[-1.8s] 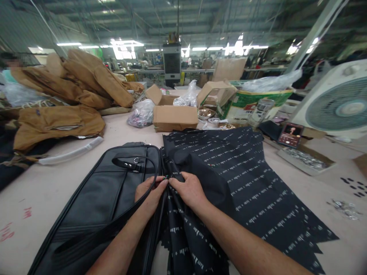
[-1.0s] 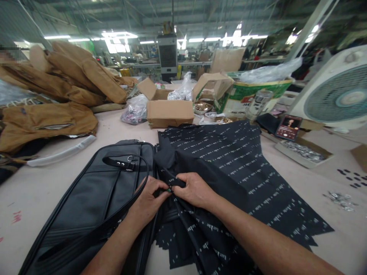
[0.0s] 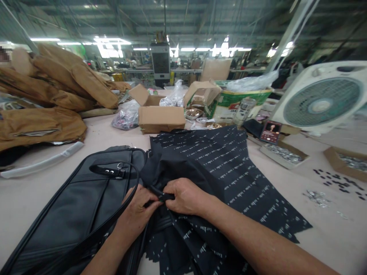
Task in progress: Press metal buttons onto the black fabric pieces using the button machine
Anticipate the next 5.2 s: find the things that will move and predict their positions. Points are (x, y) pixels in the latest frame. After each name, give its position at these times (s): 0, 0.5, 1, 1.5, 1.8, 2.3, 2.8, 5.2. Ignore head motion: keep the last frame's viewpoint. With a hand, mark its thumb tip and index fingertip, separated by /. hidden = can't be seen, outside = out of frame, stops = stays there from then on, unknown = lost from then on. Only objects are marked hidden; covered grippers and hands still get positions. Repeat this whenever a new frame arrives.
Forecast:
black patterned fabric piece: (195, 222) (193, 222) (200, 223) (198, 224) (197, 226) (216, 239) hidden hidden
black leather bag: (80, 212) (80, 212) (80, 212) (80, 212) (80, 212) (80, 212) (67, 273) hidden
left hand: (160, 200)/(158, 203) (160, 203)/(158, 207) (161, 200)/(160, 199) (161, 199)/(159, 202) (160, 198)/(159, 202) (159, 197)/(157, 195) (140, 235)/(133, 212) unknown
right hand: (169, 201)/(169, 204) (170, 204)/(172, 207) (169, 199)/(175, 202) (160, 196)/(171, 200) (162, 193)/(169, 198) (193, 179)/(194, 190) unknown

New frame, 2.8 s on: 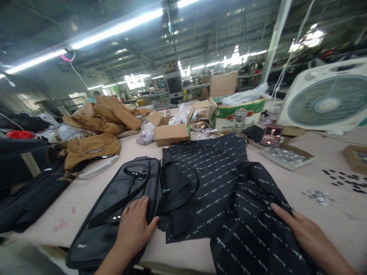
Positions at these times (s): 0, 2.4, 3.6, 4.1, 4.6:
black patterned fabric piece: (209, 180) hidden (199, 180) (199, 187) (282, 239)

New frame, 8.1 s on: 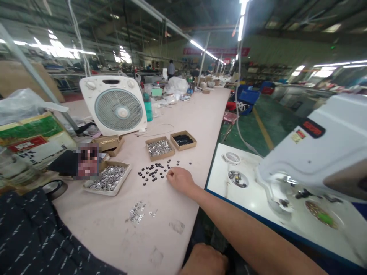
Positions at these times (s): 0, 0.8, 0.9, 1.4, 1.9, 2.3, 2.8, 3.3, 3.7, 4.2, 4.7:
small black metal button: (167, 175) hidden hidden hidden hidden outside outside hidden hidden hidden hidden
right hand: (170, 176)/(168, 179) outside outside outside outside outside outside outside outside outside outside

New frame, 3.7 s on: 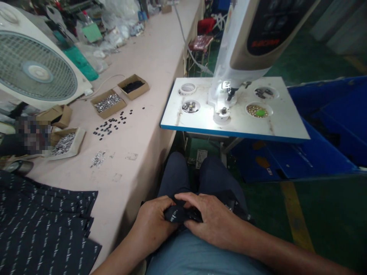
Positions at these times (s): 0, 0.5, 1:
left hand: (176, 217)/(176, 219) (179, 222)/(180, 218) (184, 230)/(178, 227)

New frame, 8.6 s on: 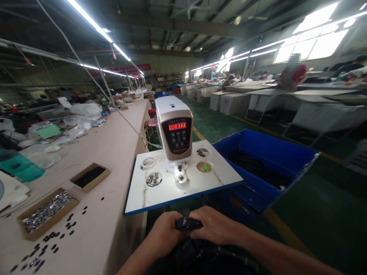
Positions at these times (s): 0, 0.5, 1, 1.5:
black patterned fabric piece: (198, 248) (189, 215) (187, 202) (188, 200)
left hand: (188, 233)/(182, 234) (185, 193)/(181, 196) (183, 178)/(183, 178) (184, 174)/(183, 174)
right hand: (193, 238)/(193, 233) (184, 191)/(186, 195) (181, 175)/(183, 179) (182, 174)/(181, 175)

